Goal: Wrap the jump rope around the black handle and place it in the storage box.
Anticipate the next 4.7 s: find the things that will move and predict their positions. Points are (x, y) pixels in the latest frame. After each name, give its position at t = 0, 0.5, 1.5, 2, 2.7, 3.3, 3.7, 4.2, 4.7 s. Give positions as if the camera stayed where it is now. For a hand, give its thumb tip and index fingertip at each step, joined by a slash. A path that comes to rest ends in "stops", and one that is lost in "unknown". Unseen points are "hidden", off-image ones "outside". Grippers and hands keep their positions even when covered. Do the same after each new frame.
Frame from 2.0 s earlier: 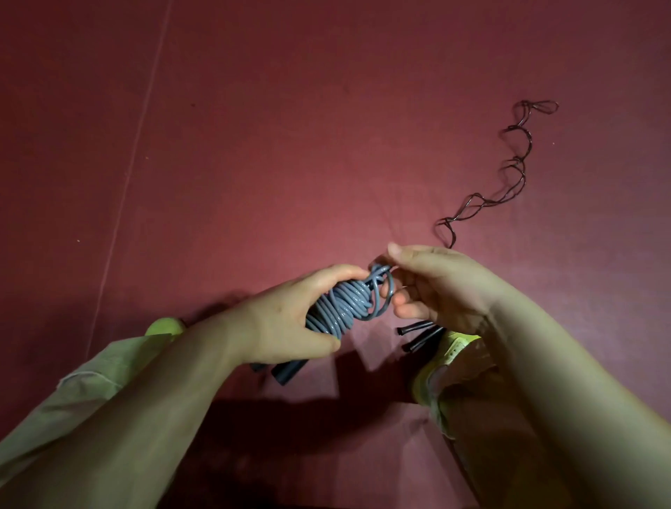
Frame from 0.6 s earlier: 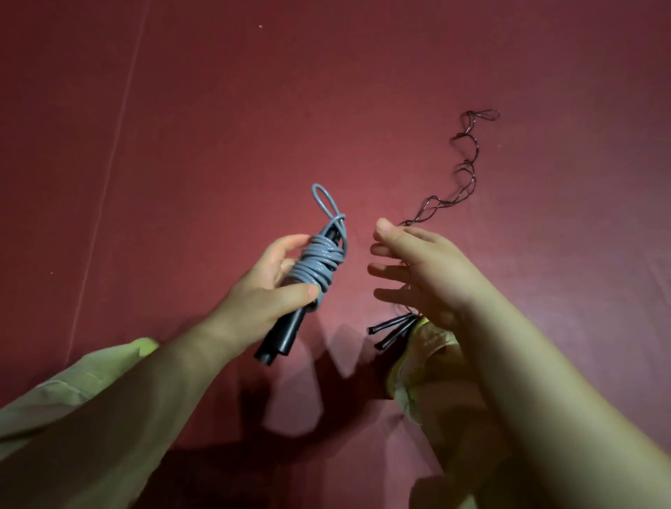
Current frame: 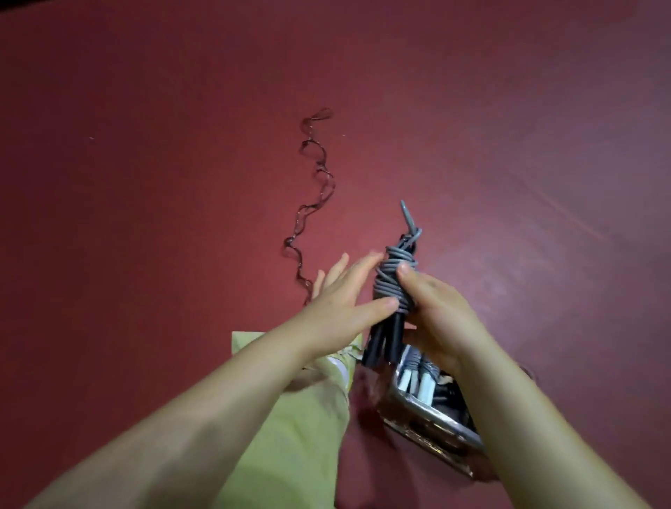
gray jump rope with black handles: (393, 285) (465, 366) (435, 353) hidden hidden hidden hidden hidden hidden
black jump rope: (304, 213) (304, 213) (304, 213) (293, 243) (265, 271) (152, 334) (140, 369) (122, 378) (125, 380)
left hand: (401, 300)/(394, 248) (440, 362)/(418, 352) (305, 279)/(300, 275) (267, 291)/(271, 295) (204, 262)/(232, 271) (68, 398)/(68, 375) (37, 431)/(66, 407) (24, 404)/(24, 416) (1, 410)/outside
right hand: (396, 269)/(378, 283) (456, 361)/(453, 386) (345, 289)/(342, 302) (298, 295)/(310, 312) (233, 266)/(234, 277) (43, 260)/(40, 296) (74, 301)/(98, 316) (13, 332)/(35, 349) outside/(28, 378)

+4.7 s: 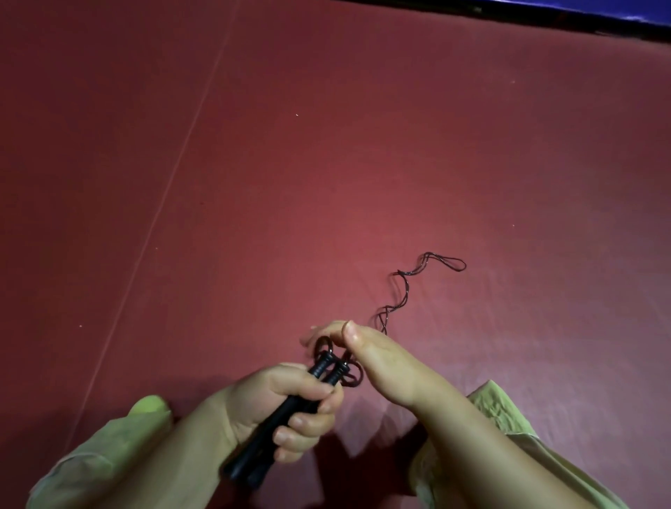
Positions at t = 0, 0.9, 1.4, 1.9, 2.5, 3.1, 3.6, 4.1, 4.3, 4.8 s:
black jump rope: (323, 374) (295, 335) (347, 403) (324, 350) (322, 343) (342, 382) (312, 330) (313, 331) (312, 322) (310, 347)
left hand: (339, 389)/(334, 404) (309, 342)/(322, 320) (361, 437)/(381, 422) (342, 371)/(344, 362) (346, 362)/(342, 359) (363, 411)/(357, 390) (327, 341)/(328, 315) (329, 338)/(335, 330) (322, 322)/(324, 305) (321, 353)/(313, 357)
right hand: (335, 317)/(306, 344) (310, 348)/(326, 382) (320, 356)/(339, 359) (339, 315)/(346, 342) (337, 307)/(334, 335) (329, 335)/(347, 348) (341, 299)/(331, 343) (333, 320)/(350, 339) (326, 311)/(346, 344) (358, 361)/(351, 354)

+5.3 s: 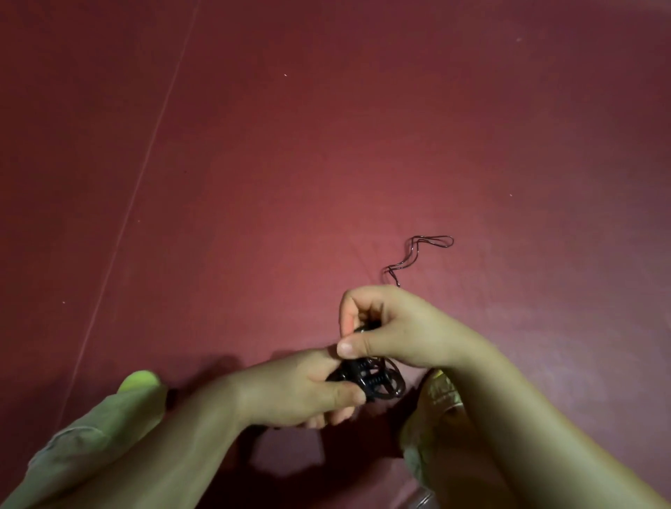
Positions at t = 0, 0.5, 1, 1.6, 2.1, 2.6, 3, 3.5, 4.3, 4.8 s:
black jump rope: (365, 378) (309, 311) (305, 311) (321, 290) (316, 315) (318, 301) (317, 295) (335, 302) (320, 301) (314, 290)
left hand: (372, 394)/(353, 403) (311, 298)/(325, 312) (301, 284)/(312, 271) (316, 301)/(336, 328) (322, 355)/(292, 342) (291, 286)/(321, 345) (300, 299)/(290, 338) (326, 313)/(325, 352) (300, 297)/(319, 349) (297, 297)/(306, 331)
right hand: (332, 350)/(345, 339) (333, 282)/(327, 320) (313, 286)/(317, 311) (343, 260)/(331, 299) (324, 287)/(335, 328) (332, 276)/(329, 330) (317, 274)/(309, 324) (333, 281)/(330, 299) (325, 272)/(331, 323) (326, 286)/(322, 318)

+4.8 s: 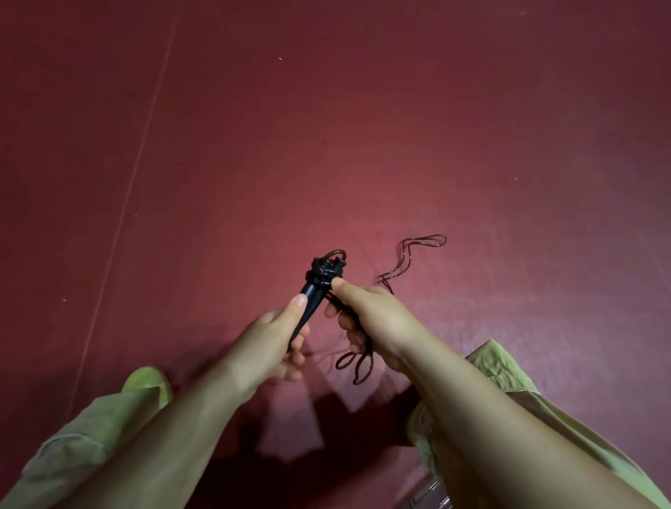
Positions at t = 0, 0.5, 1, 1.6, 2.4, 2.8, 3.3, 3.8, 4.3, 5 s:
black jump rope: (319, 285) (321, 284) (325, 296) (325, 291) (328, 299) (327, 300) (329, 302) (329, 295) (339, 290) (330, 285)
left hand: (301, 292)/(311, 327) (307, 301)/(299, 313) (332, 330)/(306, 330) (300, 289)/(316, 335) (323, 319)/(295, 314) (303, 303)/(337, 357) (311, 299)/(327, 345) (311, 302)/(298, 321) (299, 290)/(349, 349) (306, 292)/(312, 333)
right hand: (331, 280)/(328, 314) (328, 289)/(319, 313) (328, 277)/(338, 313) (332, 279)/(333, 313) (327, 279)/(334, 318) (327, 289)/(333, 314) (327, 286)/(350, 331) (329, 276)/(322, 321) (346, 287)/(343, 313) (343, 276)/(341, 337)

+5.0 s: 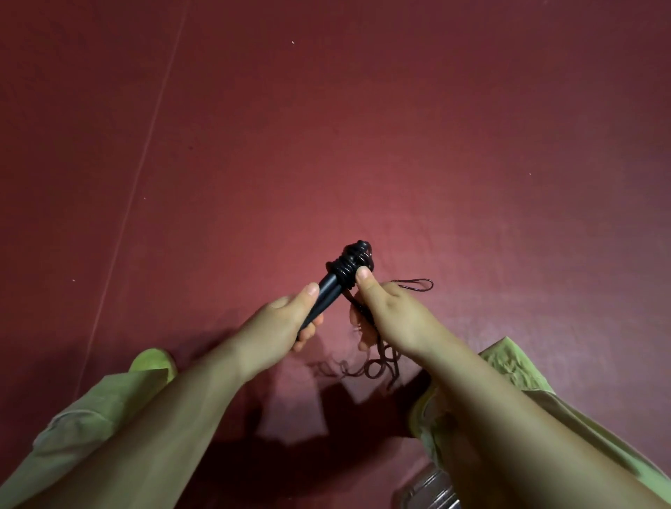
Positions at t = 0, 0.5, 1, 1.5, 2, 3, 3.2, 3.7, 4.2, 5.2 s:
black jump rope: (342, 273) (348, 291) (355, 273) (346, 281) (347, 293) (346, 274) (349, 275) (351, 287) (350, 279) (361, 281)
left hand: (317, 280)/(322, 320) (338, 312)/(311, 316) (314, 273)/(351, 327) (313, 281)/(333, 328) (337, 306)/(321, 319) (319, 280)/(332, 329) (324, 287)/(315, 323) (351, 323)/(338, 325) (325, 283)/(343, 330) (332, 286)/(365, 359)
right hand: (356, 264)/(351, 326) (348, 264)/(348, 317) (357, 252)/(349, 311) (357, 258)/(368, 320) (341, 268)/(335, 313) (346, 274)/(369, 323) (342, 277)/(349, 327) (346, 269)/(353, 306) (352, 267)/(357, 322) (359, 262)/(352, 295)

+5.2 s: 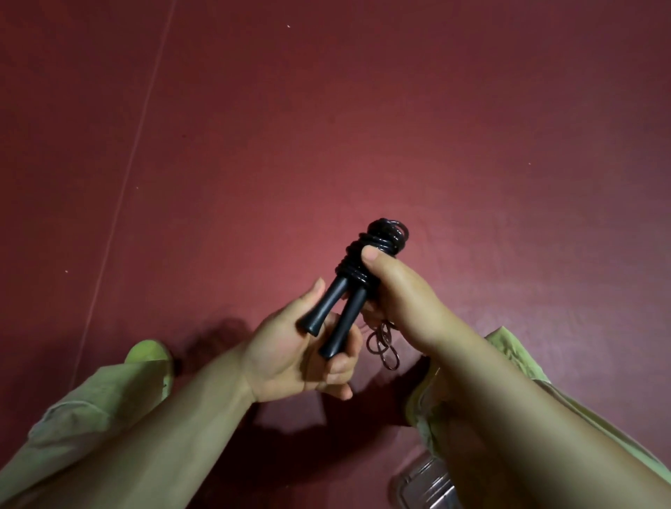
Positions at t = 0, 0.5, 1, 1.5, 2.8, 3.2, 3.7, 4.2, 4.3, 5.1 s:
black jump rope: (356, 270) (350, 265) (353, 262) (353, 261) (350, 285) (351, 275) (344, 270) (340, 283) (338, 286) (348, 276)
left hand: (327, 275)/(360, 349) (343, 280)/(339, 324) (348, 306)/(332, 324) (329, 279)/(359, 330) (350, 319)/(354, 341) (325, 284)/(353, 334) (320, 282)/(341, 320) (324, 299)/(307, 307) (329, 307)/(300, 310) (318, 279)/(347, 328)
right hand: (354, 251)/(347, 284) (349, 253)/(359, 313) (340, 254)/(358, 294) (351, 254)/(347, 295) (341, 266)/(351, 298) (346, 258)/(344, 304) (352, 258)/(362, 326) (341, 260)/(324, 315) (339, 261)/(336, 317) (357, 264)/(343, 305)

